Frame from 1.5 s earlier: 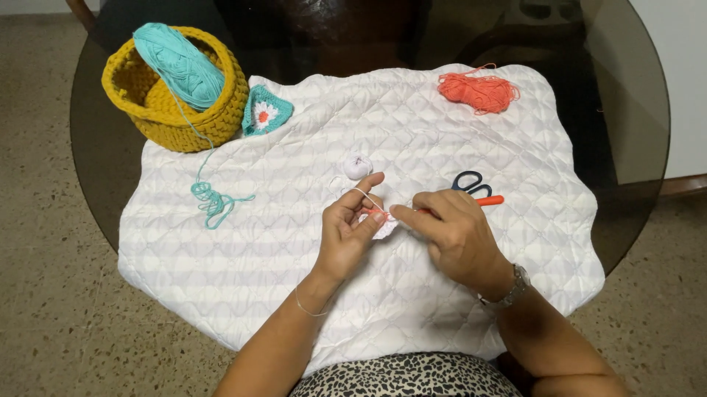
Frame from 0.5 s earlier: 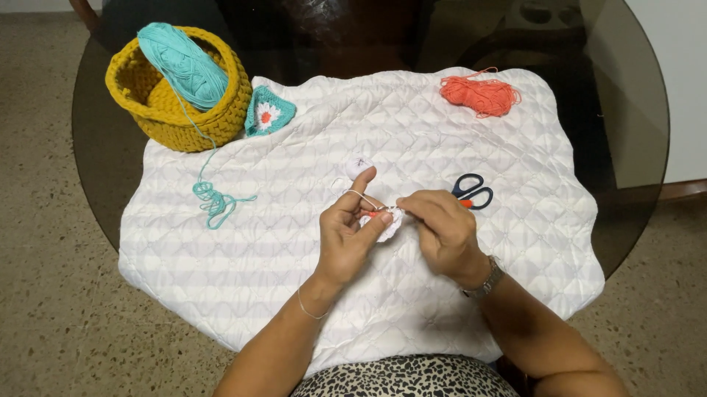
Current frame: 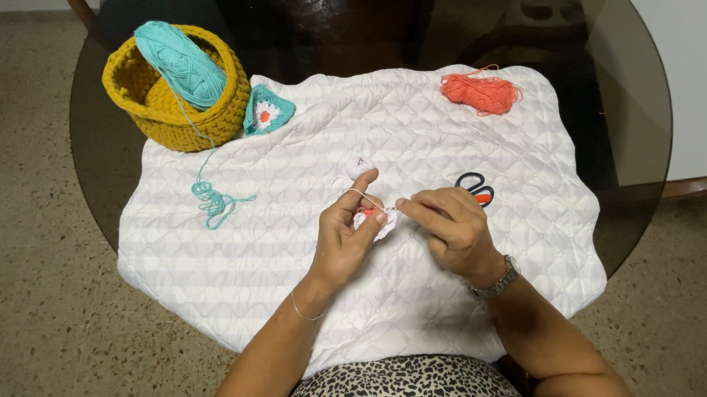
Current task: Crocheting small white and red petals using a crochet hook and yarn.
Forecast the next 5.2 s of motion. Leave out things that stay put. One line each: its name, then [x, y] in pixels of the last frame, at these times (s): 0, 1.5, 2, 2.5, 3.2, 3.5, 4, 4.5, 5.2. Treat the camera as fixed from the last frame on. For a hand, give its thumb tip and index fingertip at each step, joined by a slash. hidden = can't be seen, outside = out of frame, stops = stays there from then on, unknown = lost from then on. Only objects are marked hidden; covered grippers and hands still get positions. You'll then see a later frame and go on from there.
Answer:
orange-handled crochet hook: [435, 204] [414, 212] [430, 204] [418, 217] [412, 220] [437, 203] [438, 212] [422, 211] [420, 213]
left hand: [386, 214]/[377, 176] [383, 214]/[376, 176] [378, 218]/[383, 192] [396, 222]/[392, 210] [387, 218]/[380, 179] [386, 215]/[386, 186] [389, 217]/[386, 212] [384, 212]/[383, 199] [393, 221]/[390, 205]
right hand: [432, 206]/[396, 203] [404, 212]/[395, 205] [419, 206]/[406, 220] [398, 219]/[386, 217] [401, 222]/[392, 207] [427, 203]/[395, 212] [430, 215]/[390, 212] [416, 210]/[388, 211] [410, 211]/[379, 208]

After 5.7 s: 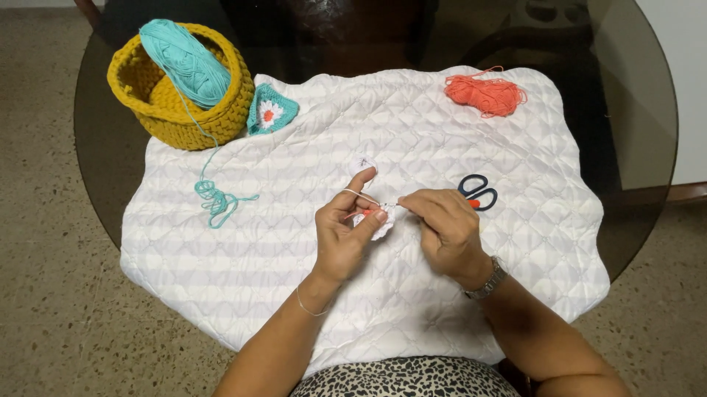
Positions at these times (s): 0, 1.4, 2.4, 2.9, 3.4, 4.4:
orange-handled crochet hook: [431, 204] [417, 210] [431, 205] [410, 220] [424, 215] [449, 204]
white and red crochet flower piece: [374, 221] [376, 223] [375, 226] [388, 229] [385, 231] [381, 223]
left hand: [386, 210]/[371, 168] [385, 213]/[374, 174] [387, 216]/[387, 182] [397, 223]/[395, 190] [396, 223]/[381, 177] [387, 213]/[386, 184]
right hand: [420, 206]/[400, 202] [409, 206]/[399, 201] [419, 207]/[405, 216] [403, 230]/[398, 210] [412, 218]/[387, 218] [414, 215]/[397, 213]

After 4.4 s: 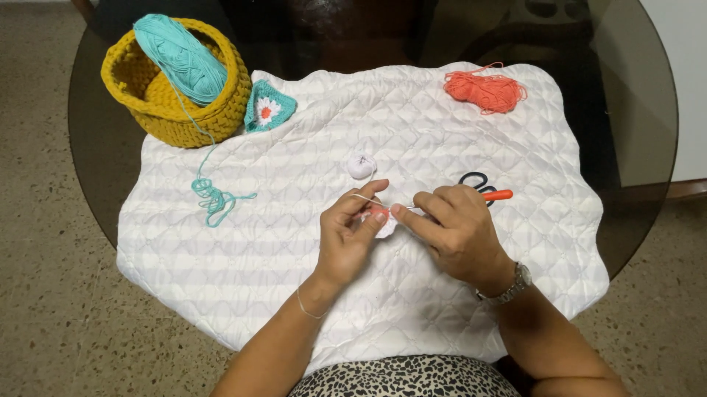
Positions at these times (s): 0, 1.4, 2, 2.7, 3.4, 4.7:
orange-handled crochet hook: [449, 203] [423, 216] [418, 214] [434, 202] [418, 218] [414, 212]
white and red crochet flower piece: [380, 222] [398, 228] [383, 219] [371, 222] [381, 228] [372, 226]
left hand: [386, 212]/[385, 182] [367, 232]/[397, 192] [393, 213]/[394, 196] [380, 211]/[374, 173] [398, 220]/[393, 186] [378, 213]/[371, 178]
right hand: [414, 213]/[397, 211] [392, 217]/[401, 212] [410, 207]/[383, 200] [430, 209]/[401, 206] [398, 213]/[385, 208] [405, 214]/[392, 209]

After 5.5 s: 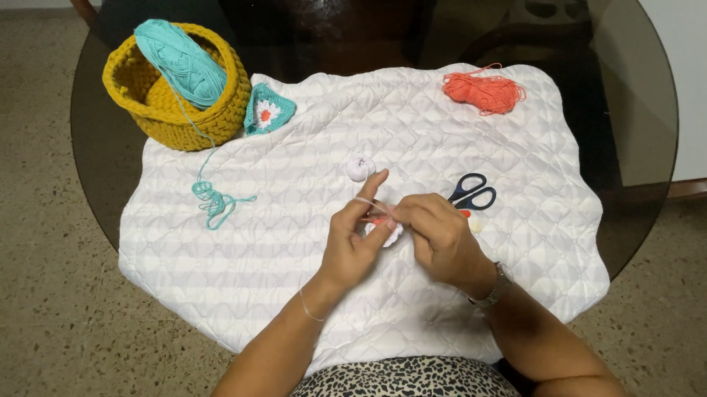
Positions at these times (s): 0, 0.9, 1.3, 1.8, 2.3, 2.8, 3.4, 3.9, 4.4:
orange-handled crochet hook: [425, 215] [433, 205] [449, 205] [404, 219] [416, 217] [433, 215] [424, 214] [429, 205] [412, 232]
white and red crochet flower piece: [383, 228] [383, 227] [379, 225] [384, 226] [382, 224] [394, 233] [382, 229] [376, 226] [380, 242]
left hand: [395, 222]/[394, 209] [386, 217]/[380, 180] [386, 214]/[382, 179] [390, 219]/[379, 187] [385, 216]/[383, 186] [359, 251]/[397, 199] [392, 219]/[393, 192] [383, 215]/[374, 180] [391, 235]/[395, 195]
right hand: [406, 214]/[388, 217] [426, 207]/[396, 210] [423, 216]/[392, 213] [400, 223]/[395, 210] [413, 220]/[391, 207] [389, 221]/[399, 215] [412, 221]/[379, 207] [430, 210]/[396, 204] [406, 231]/[394, 228]

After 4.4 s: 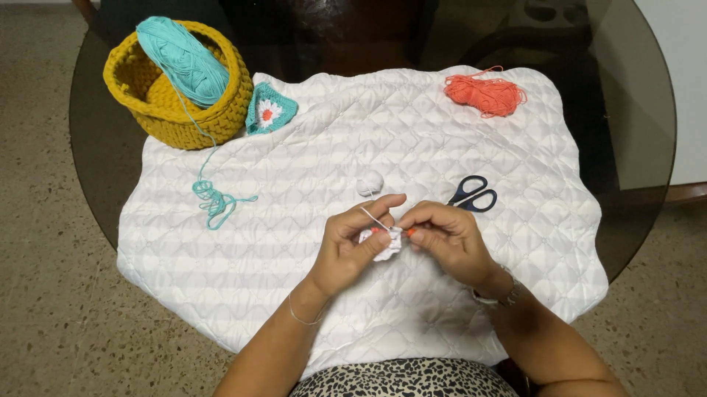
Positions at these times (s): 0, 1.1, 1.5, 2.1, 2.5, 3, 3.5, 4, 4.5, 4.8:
orange-handled crochet hook: [414, 233] [420, 214] [435, 206] [409, 222] [409, 220] [422, 219] [426, 221] [408, 225] [432, 214] [438, 209]
white and red crochet flower piece: [382, 243] [378, 229] [377, 232] [384, 233] [383, 233] [385, 228] [386, 230] [392, 244] [383, 240] [365, 251]
left hand: [394, 235]/[398, 196] [383, 218]/[371, 178] [384, 220]/[373, 184] [392, 220]/[391, 185] [394, 221]/[384, 181] [384, 215]/[375, 176] [389, 216]/[374, 177] [401, 227]/[380, 184] [389, 222]/[378, 187] [378, 238]/[388, 211]
right hand: [408, 231]/[397, 228] [409, 211]/[397, 202] [415, 213]/[402, 213] [402, 225]/[393, 213] [404, 219]/[397, 207] [412, 212]/[399, 211] [415, 212]/[403, 215] [401, 223]/[389, 211] [424, 213]/[400, 214] [433, 215]/[400, 222]

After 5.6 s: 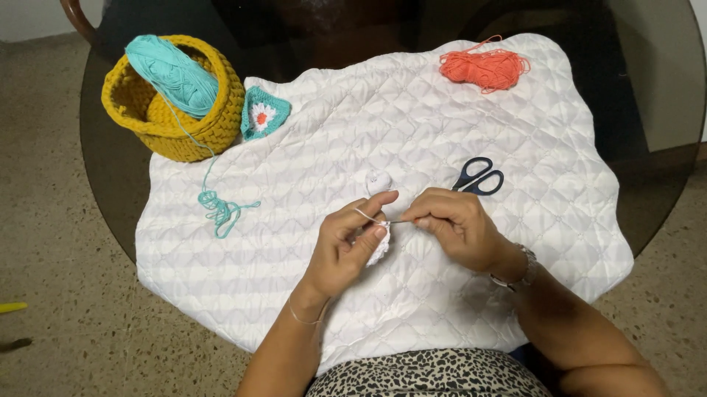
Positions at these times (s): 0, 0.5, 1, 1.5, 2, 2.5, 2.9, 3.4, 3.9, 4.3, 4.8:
orange-handled crochet hook: [424, 219] [427, 206] [436, 199] [414, 226] [423, 221] [405, 216] [430, 207] [425, 212] [405, 226] [414, 220] [431, 204]
white and red crochet flower piece: [377, 243] [376, 247] [366, 244] [387, 238] [399, 238] [381, 230] [380, 237] [365, 244] [375, 243] [372, 240] [365, 245]
left hand: [387, 228]/[394, 193] [389, 233]/[395, 196] [379, 228]/[394, 195] [391, 237]/[398, 196] [412, 247]/[378, 168] [391, 221]/[355, 179] [384, 218]/[352, 172] [374, 224]/[366, 182] [390, 231]/[389, 191] [385, 225]/[364, 172] [380, 224]/[375, 178]
right hand: [415, 212]/[403, 223] [416, 206]/[406, 221] [422, 204]/[412, 221] [411, 220]/[400, 218] [403, 222]/[396, 221] [400, 215]/[388, 206] [429, 208]/[389, 196] [408, 218]/[374, 207] [400, 227]/[381, 209] [399, 219]/[383, 218] [428, 207]/[400, 210]

